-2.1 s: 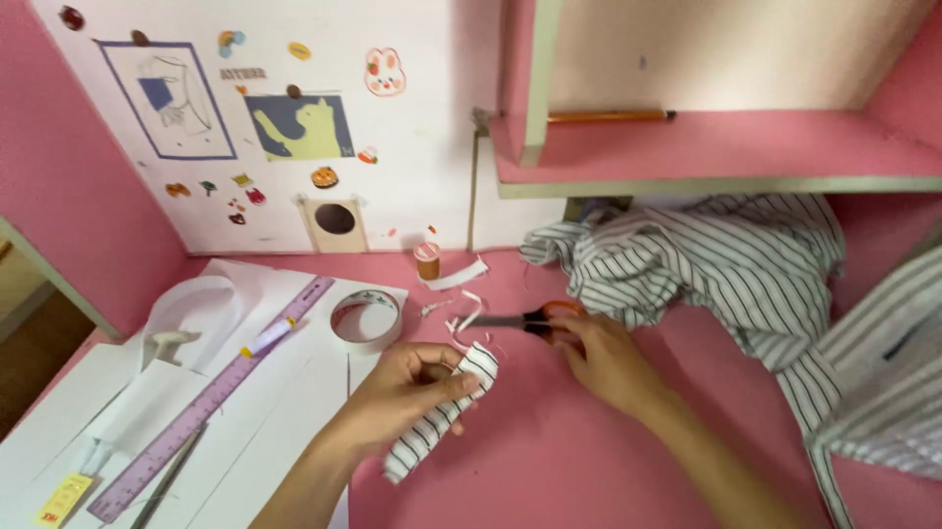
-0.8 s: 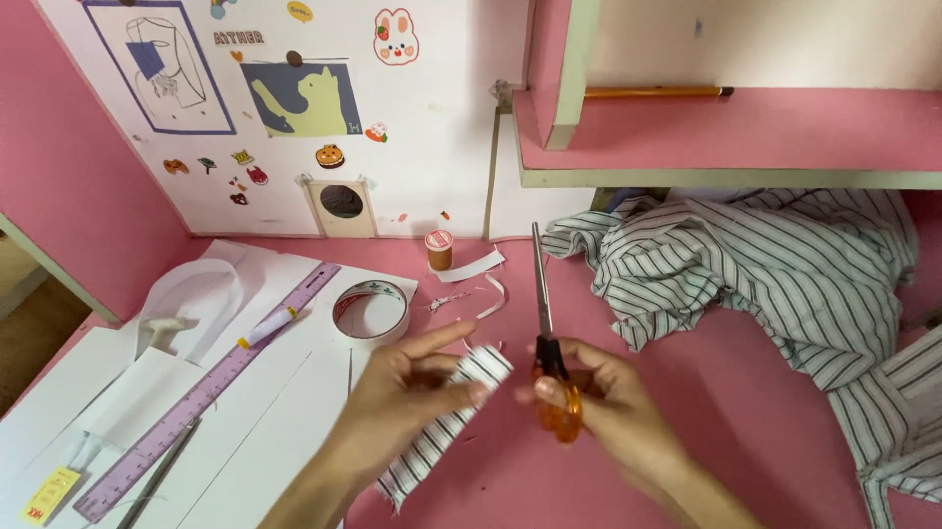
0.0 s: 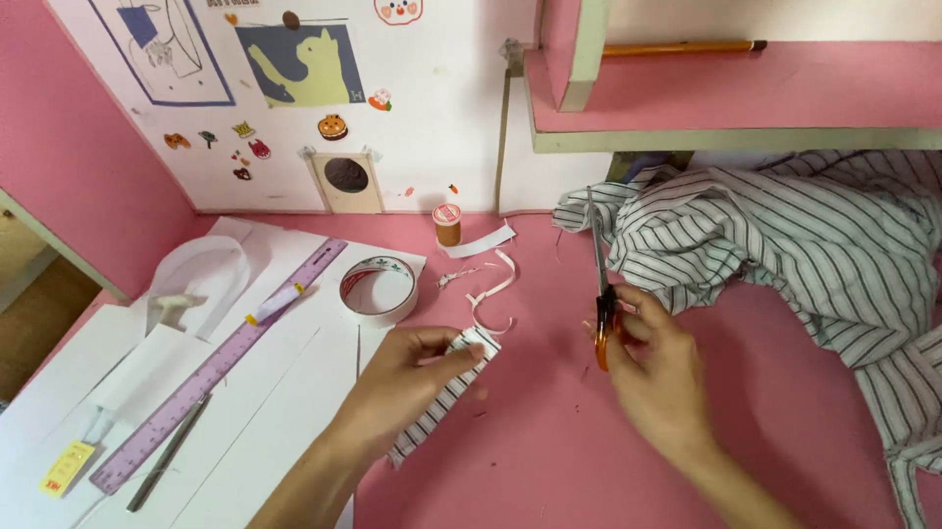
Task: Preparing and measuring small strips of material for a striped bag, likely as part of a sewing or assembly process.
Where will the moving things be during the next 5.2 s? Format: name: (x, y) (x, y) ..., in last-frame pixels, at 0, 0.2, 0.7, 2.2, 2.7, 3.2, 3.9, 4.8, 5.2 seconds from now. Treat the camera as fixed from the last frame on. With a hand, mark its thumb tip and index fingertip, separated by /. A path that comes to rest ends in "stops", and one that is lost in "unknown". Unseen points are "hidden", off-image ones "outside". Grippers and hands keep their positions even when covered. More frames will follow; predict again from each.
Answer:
orange-handled scissors: (605, 301) (580, 309) (533, 358) (508, 390) (512, 377) (507, 385) stops
small striped fabric strip: (446, 394) (447, 355) (432, 323) (416, 351) (417, 353) (425, 354) (423, 357) (417, 352) (415, 358)
left hand: (487, 348)/(464, 374) (471, 339)/(474, 342) (446, 310)/(464, 299) (449, 334)/(420, 301) (449, 333)/(419, 297) (459, 335)/(419, 309) (459, 335)/(423, 309) (450, 331)/(417, 304) (448, 333)/(415, 304)
right hand: (605, 330)/(602, 296) (594, 347)/(582, 292) (530, 392)/(511, 370) (504, 430)/(485, 375) (520, 407)/(497, 405) (506, 422)/(477, 396) (506, 422)/(475, 389) (499, 427)/(476, 388) (503, 431)/(477, 394)

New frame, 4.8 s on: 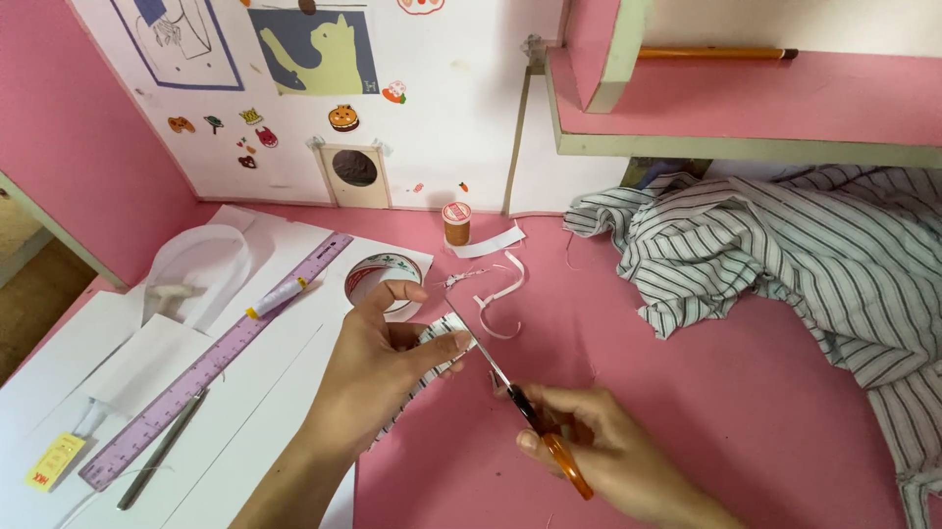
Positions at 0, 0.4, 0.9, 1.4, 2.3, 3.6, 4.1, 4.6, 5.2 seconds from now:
orange-handled scissors: (520, 398) (520, 400) (517, 401) (519, 401) (606, 338) (573, 362) (585, 347) (530, 401) (530, 403)
small striped fabric strip: (431, 357) (430, 364) (427, 365) (429, 366) (531, 382) (488, 343) (496, 307) (441, 271) (444, 277)
left hand: (468, 337)/(433, 307) (466, 339)/(431, 307) (466, 343)/(423, 312) (467, 343)/(426, 308) (540, 414)/(537, 411) (493, 328)/(497, 337) (531, 374)/(533, 369) (479, 327)/(485, 329) (482, 334)/(480, 343)
right hand: (515, 439)/(489, 396) (518, 443)/(490, 403) (512, 445)/(487, 402) (511, 445)/(489, 398) (566, 367)/(583, 328) (534, 399)/(549, 356) (552, 386)/(548, 332) (516, 442)/(491, 395) (508, 447)/(490, 397)

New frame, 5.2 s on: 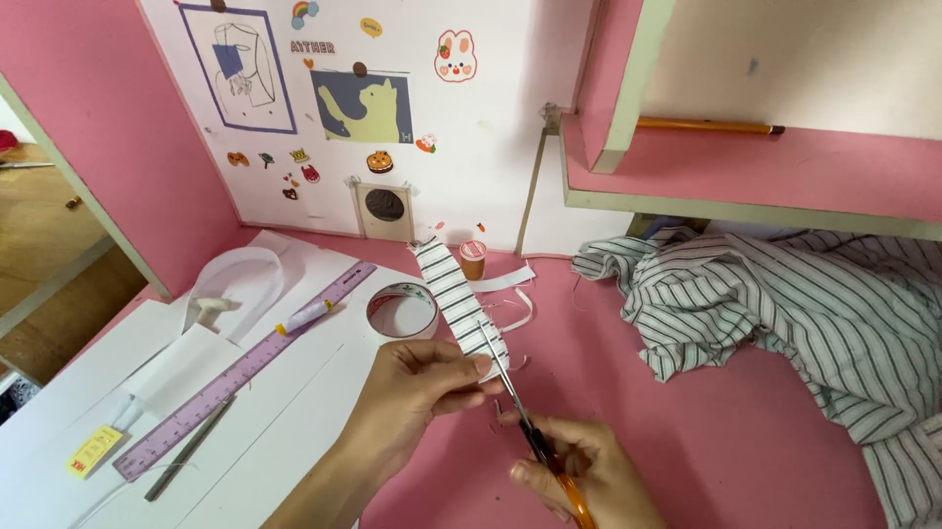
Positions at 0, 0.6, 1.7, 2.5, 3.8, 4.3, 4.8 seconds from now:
small striped fabric strip: (461, 309) (460, 307) (472, 330) (469, 333) (489, 369) (495, 379) (503, 389)
left hand: (491, 362)/(488, 370) (490, 361)/(490, 369) (486, 354)/(493, 360) (469, 332)/(476, 345) (493, 359)/(487, 365) (481, 345)/(487, 357) (489, 358)/(494, 370)
right hand: (509, 471)/(494, 424) (509, 471)/(500, 429) (509, 467)/(500, 425) (500, 465)/(501, 430) (517, 462)/(508, 450) (528, 476)/(497, 436) (523, 469)/(502, 428)

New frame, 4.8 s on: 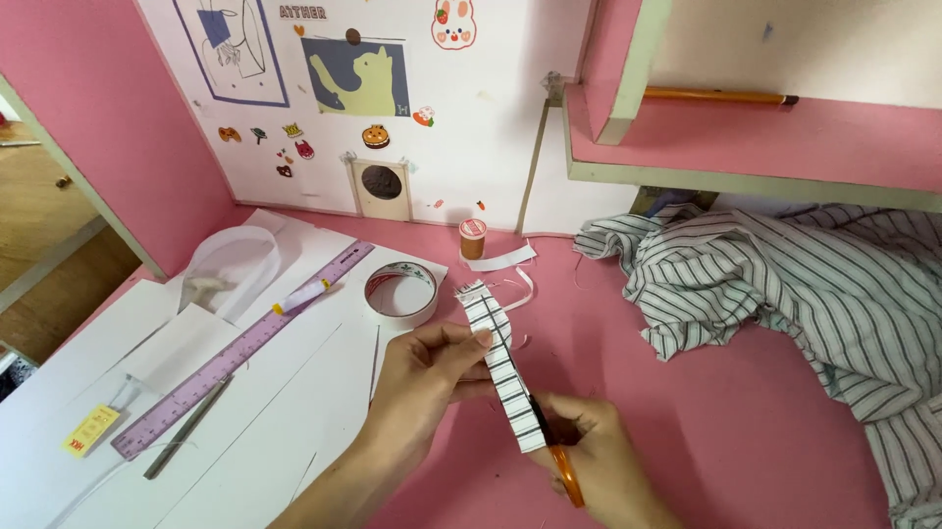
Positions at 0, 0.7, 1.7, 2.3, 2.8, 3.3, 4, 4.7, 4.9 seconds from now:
orange-handled scissors: (542, 419) (540, 408) (541, 419) (537, 419) (535, 419) (554, 392) (615, 353) (682, 337) (660, 341)
small striped fabric strip: (502, 367) (454, 363) (446, 381) (442, 387) (441, 384) (438, 380) (528, 385) (577, 330) (560, 342)
left hand: (488, 336)/(493, 348) (479, 333)/(485, 354) (483, 358)/(488, 369) (482, 360)/(491, 369) (480, 360)/(485, 375) (476, 352)/(485, 363) (536, 412)/(527, 416) (460, 347)/(473, 334) (501, 352)/(506, 314)
right hand: (522, 446)/(501, 406) (517, 435)/(507, 414) (516, 446)/(504, 428) (510, 449)/(501, 425) (505, 447)/(503, 428) (524, 406)/(523, 397) (566, 375)/(581, 331) (629, 335)/(652, 324) (611, 342)/(630, 326)

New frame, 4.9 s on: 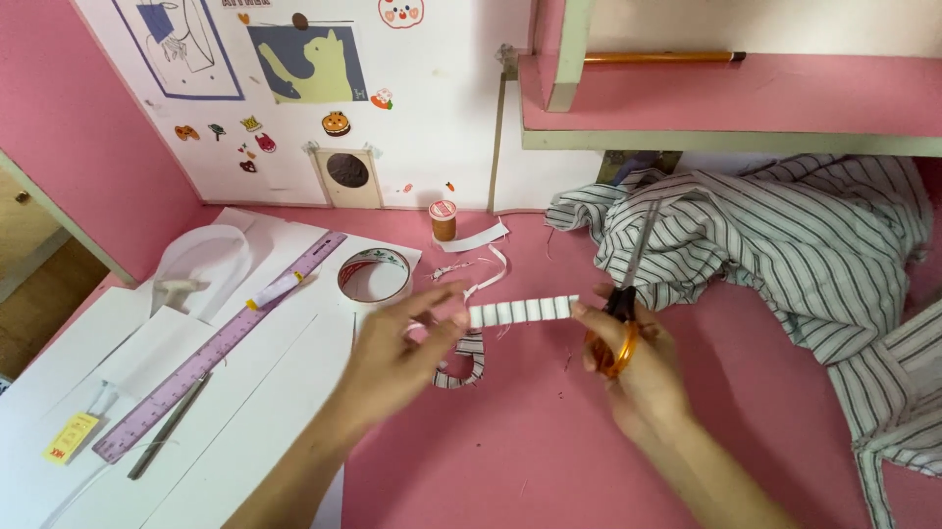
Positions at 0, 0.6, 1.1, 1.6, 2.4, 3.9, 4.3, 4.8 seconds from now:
orange-handled scissors: (621, 301) (593, 316) (631, 301) (577, 326) (512, 381) (515, 386) (516, 391) (514, 379)
small striped fabric strip: (524, 310) (498, 348) (531, 316) (507, 369) (462, 324) (472, 343) (481, 356) (473, 349)
left hand: (466, 324)/(470, 287) (494, 380)/(481, 394) (452, 314)/(460, 284) (493, 372)/(528, 359) (455, 304)/(461, 313) (454, 306)/(461, 321) (464, 316)/(472, 330) (457, 311)/(464, 326)
right hand: (574, 306)/(593, 290) (547, 327)/(564, 307) (584, 306)/(598, 302) (547, 340)/(551, 338) (480, 410)/(516, 407) (481, 406)/(479, 388) (489, 421)/(478, 389) (488, 404)/(491, 392)

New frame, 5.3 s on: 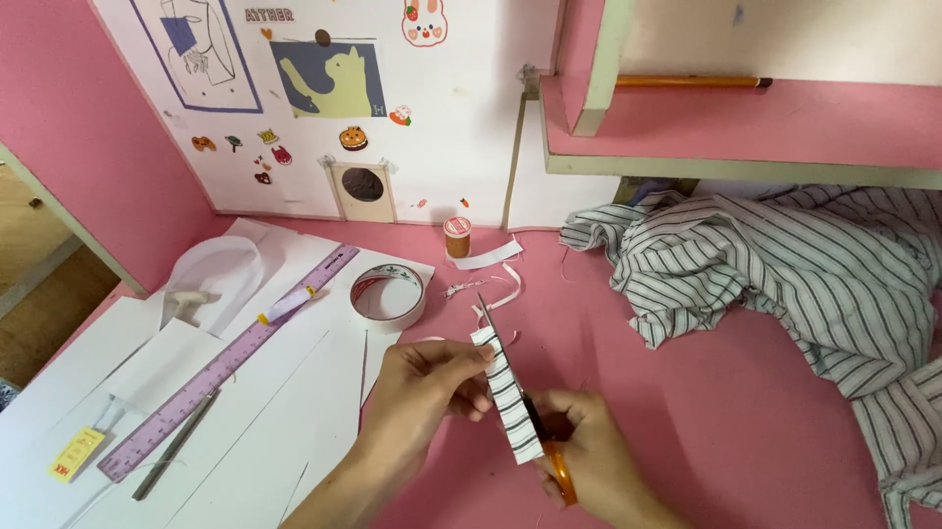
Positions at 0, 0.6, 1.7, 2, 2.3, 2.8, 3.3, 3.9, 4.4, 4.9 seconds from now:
orange-handled scissors: (533, 411) (573, 366) (612, 354) (618, 347) (614, 345) (620, 338) (629, 336) stops
small striped fabric strip: (506, 394) (499, 362) (505, 355) (511, 352) (518, 361) (511, 322) (499, 322) (549, 398) (544, 381) (549, 388)
left hand: (493, 352)/(497, 367) (479, 335)/(478, 351) (473, 339)/(479, 353) (464, 333)/(477, 344) (473, 326)/(498, 323) (475, 340)/(486, 311) (466, 353)/(481, 307) (520, 432)/(545, 390) (485, 377)/(487, 360) (516, 388)/(522, 370)
right hand: (536, 456)/(508, 433) (532, 396)/(535, 358) (555, 378)/(579, 358) (562, 373)/(585, 352) (559, 375)/(582, 354) (584, 375)/(634, 341) (631, 370)/(641, 351) (579, 368)/(580, 381) (607, 376)/(615, 398) (576, 410)/(563, 399)

